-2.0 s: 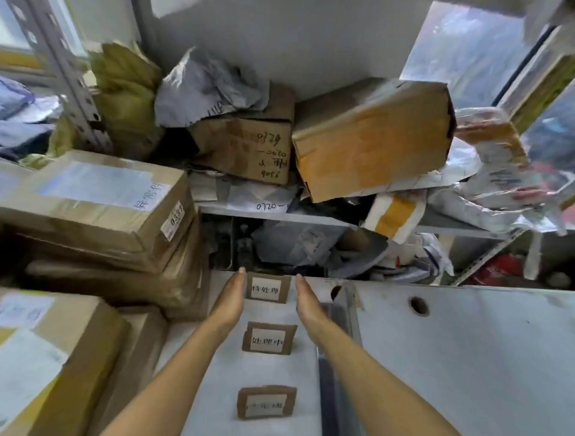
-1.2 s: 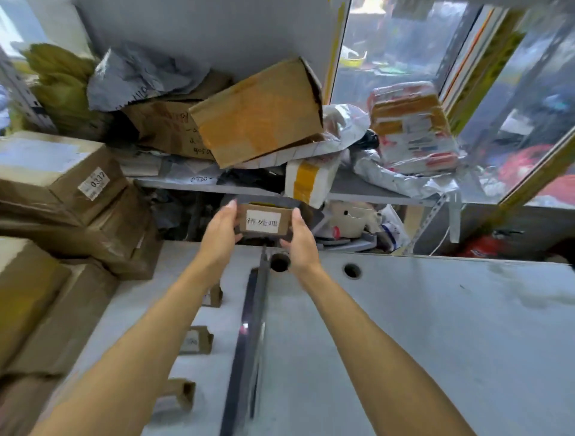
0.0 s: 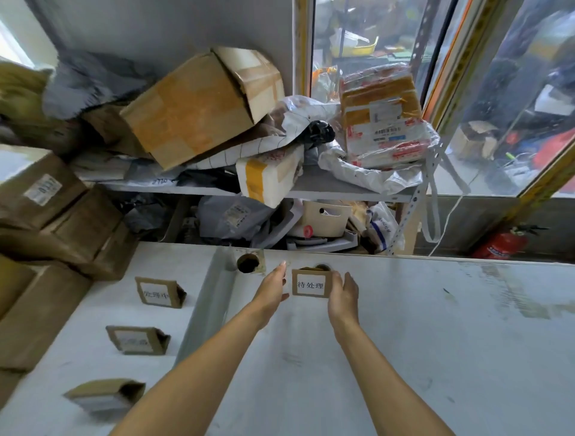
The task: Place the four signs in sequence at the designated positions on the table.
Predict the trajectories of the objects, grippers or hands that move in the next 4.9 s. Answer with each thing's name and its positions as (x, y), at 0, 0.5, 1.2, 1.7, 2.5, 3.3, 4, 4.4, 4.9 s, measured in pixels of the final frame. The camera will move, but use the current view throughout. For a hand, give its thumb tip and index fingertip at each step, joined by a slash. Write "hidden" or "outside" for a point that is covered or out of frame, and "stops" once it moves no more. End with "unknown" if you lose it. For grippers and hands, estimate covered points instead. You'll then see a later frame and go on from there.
cardboard sign labeled 处理中: (158, 293) (158, 293) (156, 291) (151, 254) (408, 279) (413, 291) stops
left hand: (283, 261)/(287, 263) (124, 255)/(156, 255) (104, 271)/(133, 279) (97, 244)/(119, 250) (395, 260)/(416, 270) (401, 268)/(399, 269) (111, 293)/(133, 283) (58, 320)/(78, 316) (76, 323)/(108, 331)
right hand: (337, 271)/(342, 271) (184, 246)/(195, 240) (157, 268)/(136, 290) (170, 234)/(153, 246) (455, 262)/(426, 267) (461, 282)/(447, 284) (187, 291)/(180, 289) (131, 323)/(143, 327) (141, 317)/(124, 349)

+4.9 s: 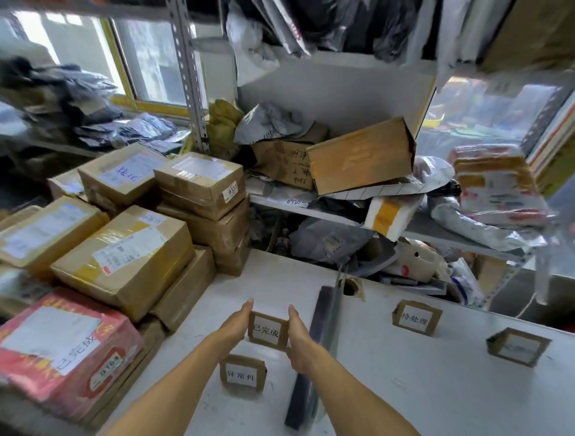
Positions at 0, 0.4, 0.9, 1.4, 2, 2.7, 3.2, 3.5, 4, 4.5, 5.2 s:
cardboard sign labeled 已完成: (268, 330) (301, 293) (545, 340) outside outside outside stops
left hand: (250, 297)/(259, 312) (285, 284)/(285, 276) outside outside outside outside outside outside (535, 375)/(502, 354) outside (206, 351)/(205, 345)
right hand: (292, 305)/(268, 330) (349, 281)/(335, 276) outside outside outside outside outside outside outside/(569, 358) (358, 421)/(344, 383) (276, 338)/(275, 342)

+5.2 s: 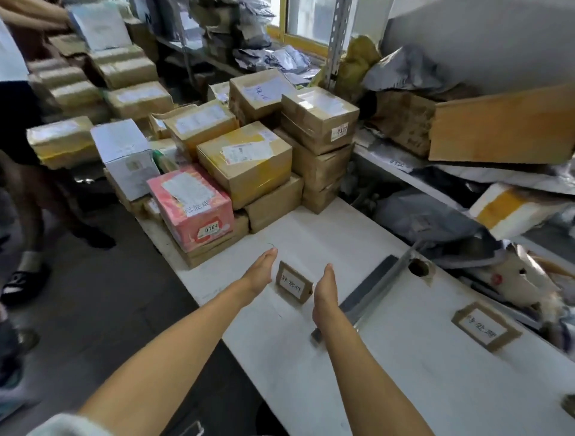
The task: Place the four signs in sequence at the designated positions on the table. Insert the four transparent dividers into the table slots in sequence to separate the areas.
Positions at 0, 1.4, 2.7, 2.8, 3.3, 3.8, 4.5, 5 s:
cardboard sign labeled 异常件: (293, 282) (344, 374) outside outside outside outside outside hidden
left hand: (274, 247)/(274, 246) (298, 327)/(320, 321) outside outside outside outside outside (386, 435)/(378, 396)
right hand: (330, 266)/(327, 273) (393, 361)/(350, 357) outside outside outside outside outside outside/(471, 406)

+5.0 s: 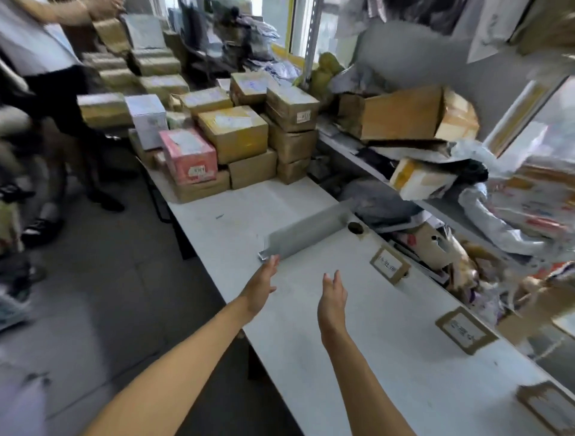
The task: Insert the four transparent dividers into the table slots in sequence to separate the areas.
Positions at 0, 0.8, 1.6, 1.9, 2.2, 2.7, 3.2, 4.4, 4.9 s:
transparent divider with black base strip: hidden hidden (306, 240) (314, 216) (333, 230) (329, 262) (325, 227) (373, 330) (385, 340)
left hand: (271, 255)/(278, 252) (315, 220)/(315, 221) (313, 228)/(311, 237) (322, 195)/(320, 207) (340, 193)/(344, 207) (311, 227)/(314, 228) (322, 206)/(331, 209) (364, 345)/(373, 342) (381, 364)/(389, 349)
right hand: (328, 274)/(338, 268) (334, 232)/(340, 237) (330, 234)/(337, 240) (338, 212)/(345, 226) (361, 203)/(337, 211) (358, 229)/(349, 250) (366, 213)/(341, 219) (413, 286)/(397, 286) (421, 295)/(414, 305)

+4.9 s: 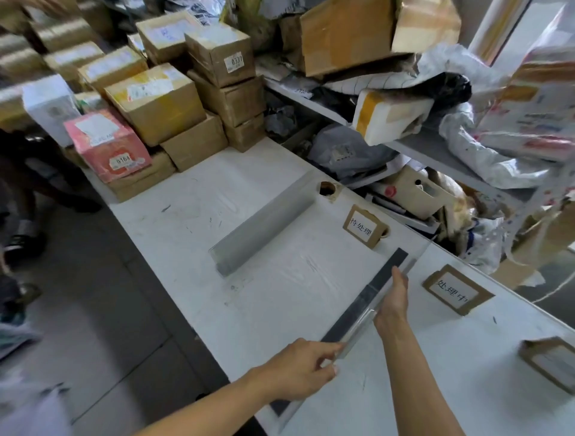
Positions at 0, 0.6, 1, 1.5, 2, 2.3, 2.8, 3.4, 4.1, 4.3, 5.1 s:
transparent divider with black base strip: hidden hidden hidden (233, 221) (279, 266) (281, 291) (252, 252) (353, 351) outside (468, 428) outside
left hand: (341, 365)/(353, 342) (324, 324)/(324, 305) (249, 227)/(239, 211) (217, 208)/(220, 220) (238, 213)/(245, 208) (237, 226)/(245, 235) (208, 238)/(227, 237) (337, 390)/(373, 323) outside outside outside
right hand: (394, 264)/(394, 271) (397, 274)/(422, 277) (364, 287)/(384, 274) (270, 246)/(298, 240) (270, 222)/(300, 236) (289, 244)/(302, 254) (290, 202)/(304, 216) (435, 281)/(430, 277) (555, 371)/(511, 356) (536, 354)/(488, 344) (540, 362)/(491, 348)

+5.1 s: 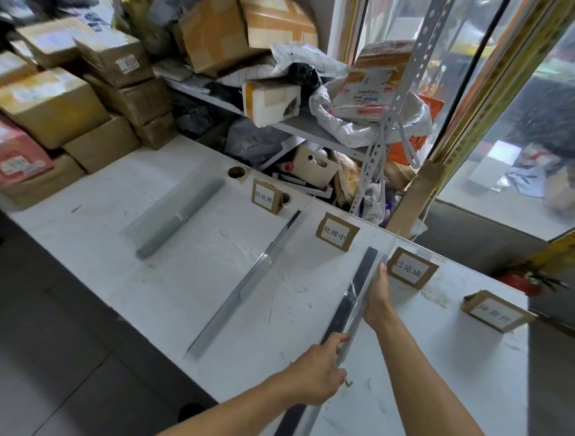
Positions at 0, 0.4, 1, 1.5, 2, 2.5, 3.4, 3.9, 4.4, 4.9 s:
transparent divider with black base strip: (341, 331) (341, 331) (336, 317) stops
transparent divider with black base strip: hidden hidden hidden (161, 206) (103, 171) (169, 248) (135, 216) (150, 257) (253, 369) outside
left hand: (349, 368)/(349, 333) (348, 369)/(348, 331) (272, 280)/(276, 266) (145, 209)/(146, 215) (88, 182)/(104, 191) (167, 221)/(171, 208) (69, 227)/(76, 221) (124, 248)/(165, 209) (248, 411)/(283, 357) outside
right hand: (380, 262)/(360, 266) (377, 261)/(368, 268) (380, 268)/(397, 271) (234, 228)/(258, 218) (107, 165)/(171, 177) (167, 207)/(196, 218) (194, 161)/(216, 190) (222, 190)/(224, 202) (333, 282)/(345, 270) (487, 369)/(455, 338)

